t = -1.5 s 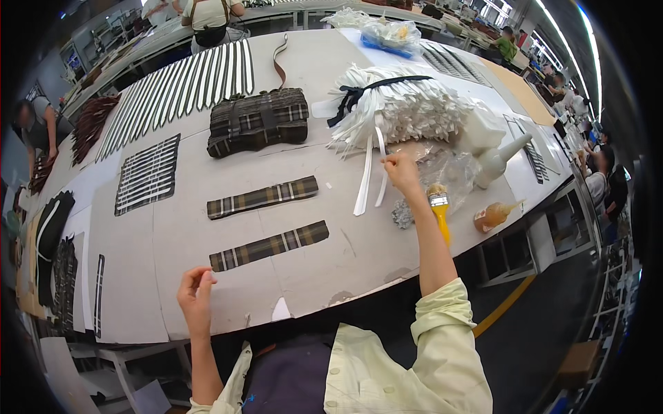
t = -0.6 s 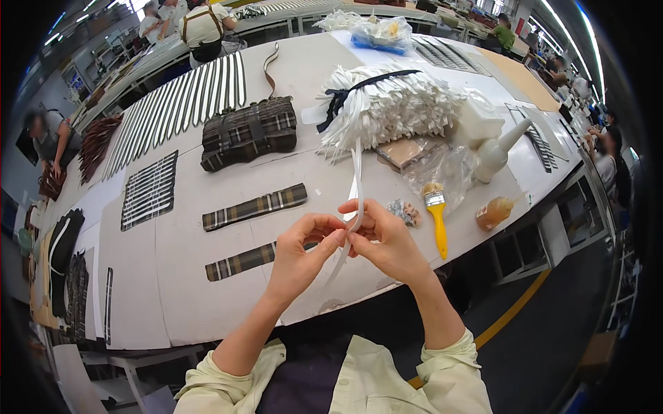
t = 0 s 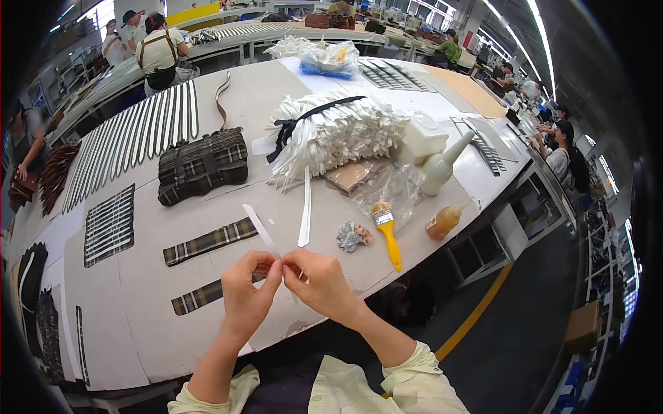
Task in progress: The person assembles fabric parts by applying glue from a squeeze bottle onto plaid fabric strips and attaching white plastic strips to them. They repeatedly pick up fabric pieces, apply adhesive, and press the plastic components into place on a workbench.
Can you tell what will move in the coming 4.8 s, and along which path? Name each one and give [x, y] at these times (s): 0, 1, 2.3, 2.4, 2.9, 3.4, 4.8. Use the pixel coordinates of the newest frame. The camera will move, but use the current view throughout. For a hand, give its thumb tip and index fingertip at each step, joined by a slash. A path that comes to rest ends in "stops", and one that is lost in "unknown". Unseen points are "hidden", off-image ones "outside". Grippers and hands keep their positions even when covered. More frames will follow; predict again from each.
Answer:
white plastic strip: [271, 245] [249, 288] [234, 293] [222, 308] [227, 320] [225, 313] [225, 290]
white plastic strip: hidden hidden [330, 179] [331, 182] [339, 199] stops
left hand: [277, 265]/[272, 261] [256, 292]/[257, 290] [227, 299]/[239, 292] [212, 306]/[223, 302] [219, 330]/[225, 331] [186, 328]/[188, 326] [182, 309]/[181, 311]
right hand: [284, 268]/[287, 264] [265, 291]/[267, 286] [328, 187]/[327, 184] [323, 181]/[330, 173] [234, 301]/[232, 301] [276, 285]/[274, 287] [276, 265]/[278, 264]

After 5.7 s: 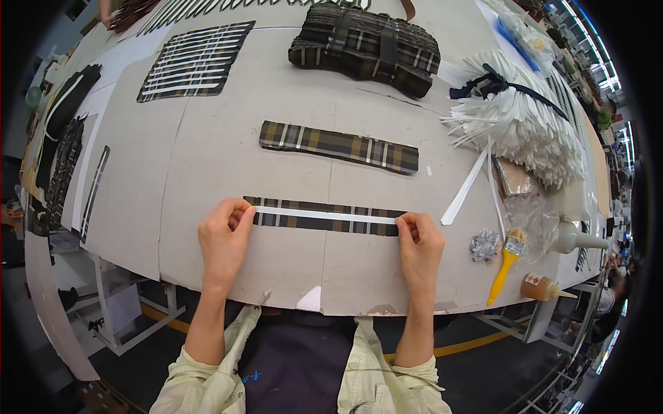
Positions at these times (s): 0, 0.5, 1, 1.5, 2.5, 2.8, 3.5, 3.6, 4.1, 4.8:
plaid fabric strip: [325, 216] [325, 216] [325, 216] [325, 216] [325, 216] [325, 216] [328, 220] [326, 217] [282, 218] [207, 158]
white plastic strip: [325, 215] [326, 214] [326, 212] [326, 211] [330, 218] [330, 218] [329, 218] [327, 215] [282, 216] [208, 157]
left hand: [249, 209]/[246, 209] [250, 208]/[247, 209] [253, 206]/[248, 208] [254, 204]/[247, 205] [300, 244]/[322, 221] [249, 232]/[254, 214] [242, 212]/[237, 208] [241, 210]/[235, 206] [218, 211]/[211, 186] [159, 160]/[156, 146]
right hand: [402, 221]/[404, 222] [402, 221]/[405, 221] [403, 216]/[407, 219] [401, 214]/[407, 214] [352, 245]/[348, 222] [385, 249]/[386, 230] [404, 213]/[405, 213] [412, 214]/[410, 210] [373, 223]/[377, 220] [289, 163]/[292, 156]

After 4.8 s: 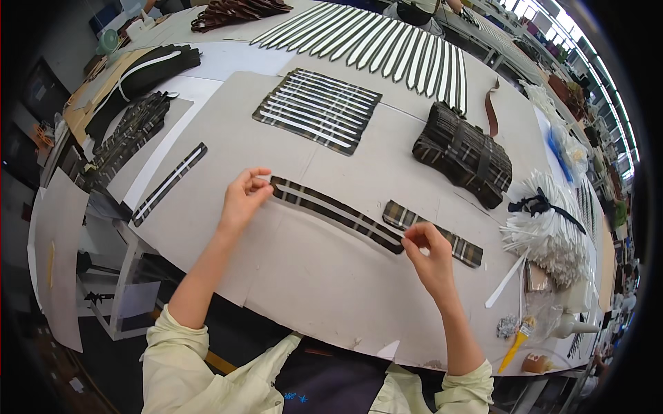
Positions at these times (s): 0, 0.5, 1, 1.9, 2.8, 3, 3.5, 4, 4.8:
plaid fabric strip: [338, 213] [301, 140] stops
plaid fabric strip: [435, 232] [435, 232] [435, 232] [440, 237] [528, 299] [453, 300] [415, 301] [409, 293] [403, 292]
white plastic strip: [338, 212] [301, 137] stops
amber glue squeeze bottle: [536, 364] [536, 364] [536, 364] [536, 364] [536, 364] [536, 364] [536, 364] [536, 364] [493, 339]
left hand: [268, 188]/[266, 173] [248, 118]/[244, 109] [248, 121]/[245, 111] [311, 154]/[304, 159] [449, 282]/[453, 258] [454, 314]/[453, 291] [378, 274]/[380, 268] [364, 274]/[365, 261] [347, 282]/[351, 269]
right hand: [404, 241]/[409, 236] [355, 152]/[355, 150] [354, 152]/[353, 150] [406, 221]/[407, 217] [536, 318]/[536, 298] [444, 312]/[453, 305] [463, 320]/[470, 315] [538, 375]/[547, 350] [482, 363]/[494, 312]

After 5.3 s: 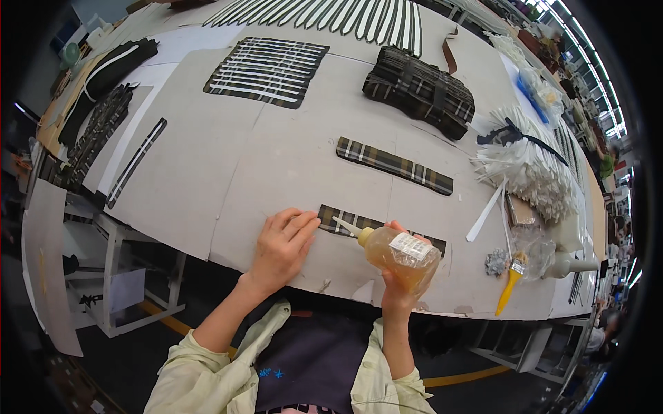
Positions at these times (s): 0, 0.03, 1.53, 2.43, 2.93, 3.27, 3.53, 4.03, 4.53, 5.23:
amber glue squeeze bottle: [400, 257] [399, 256] [372, 271] [403, 299] [444, 304] [484, 307] [438, 282] [397, 282] [425, 301] [553, 314]
left hand: [309, 238]/[315, 222] [310, 239]/[317, 222] [309, 240]/[313, 228] [304, 238]/[310, 226] [299, 235]/[306, 225] [300, 237]/[306, 226] [305, 237]/[310, 226] [306, 238]/[311, 227] [301, 236]/[307, 226] [296, 224]/[301, 210]
right hand: [379, 268]/[416, 234] [376, 268]/[413, 235] [346, 276]/[389, 249] [381, 298]/[426, 288] [436, 297]/[467, 293] [489, 309]/[495, 290] [432, 285]/[449, 265] [376, 280]/[414, 264] [409, 295]/[448, 294] [552, 323]/[556, 303]

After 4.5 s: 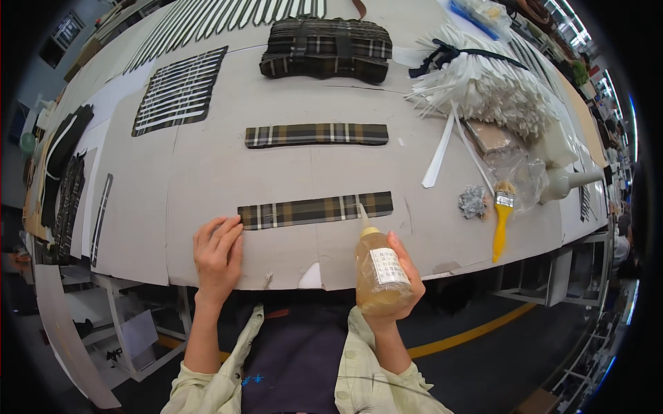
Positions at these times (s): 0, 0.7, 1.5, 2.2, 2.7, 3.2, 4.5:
white plastic strip: [473, 154] [473, 154] [463, 131] [457, 267] [324, 262] [316, 255] [310, 212]
amber glue squeeze bottle: [381, 274] [564, 243] [540, 244] stops
left hand: [238, 239]/[240, 227] [229, 229]/[228, 215] [244, 230]/[238, 230] [348, 260]/[352, 244] [296, 281]/[310, 288] [249, 266]/[253, 269] [242, 219]/[238, 221]
right hand: [356, 272]/[401, 261] [566, 253]/[565, 229] [458, 129]/[461, 126] [466, 254]/[459, 249] [316, 281]/[319, 267] [387, 240]/[382, 235] [381, 205]/[384, 208]

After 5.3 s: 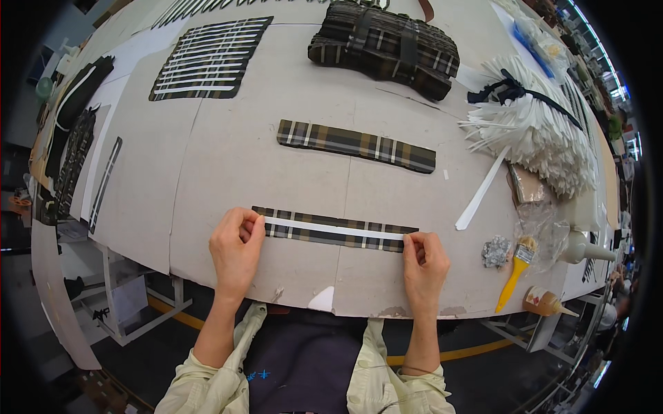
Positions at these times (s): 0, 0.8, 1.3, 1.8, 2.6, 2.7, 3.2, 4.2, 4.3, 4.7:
left hand: [259, 219]/[254, 223] [261, 217]/[254, 219] [260, 216]/[256, 216] [240, 224]/[242, 215] [310, 251]/[329, 232] [311, 249]/[329, 232] [337, 251]/[357, 232] [338, 262]/[355, 247] [290, 254]/[297, 242] [254, 228]/[245, 224]
right hand: [408, 237]/[410, 240] [408, 237]/[411, 239] [408, 235]/[412, 235] [434, 246]/[435, 233] [408, 262]/[404, 238] [402, 261]/[396, 236] [410, 260]/[411, 237] [414, 251]/[416, 232] [422, 246]/[426, 230] [424, 224]/[428, 220]

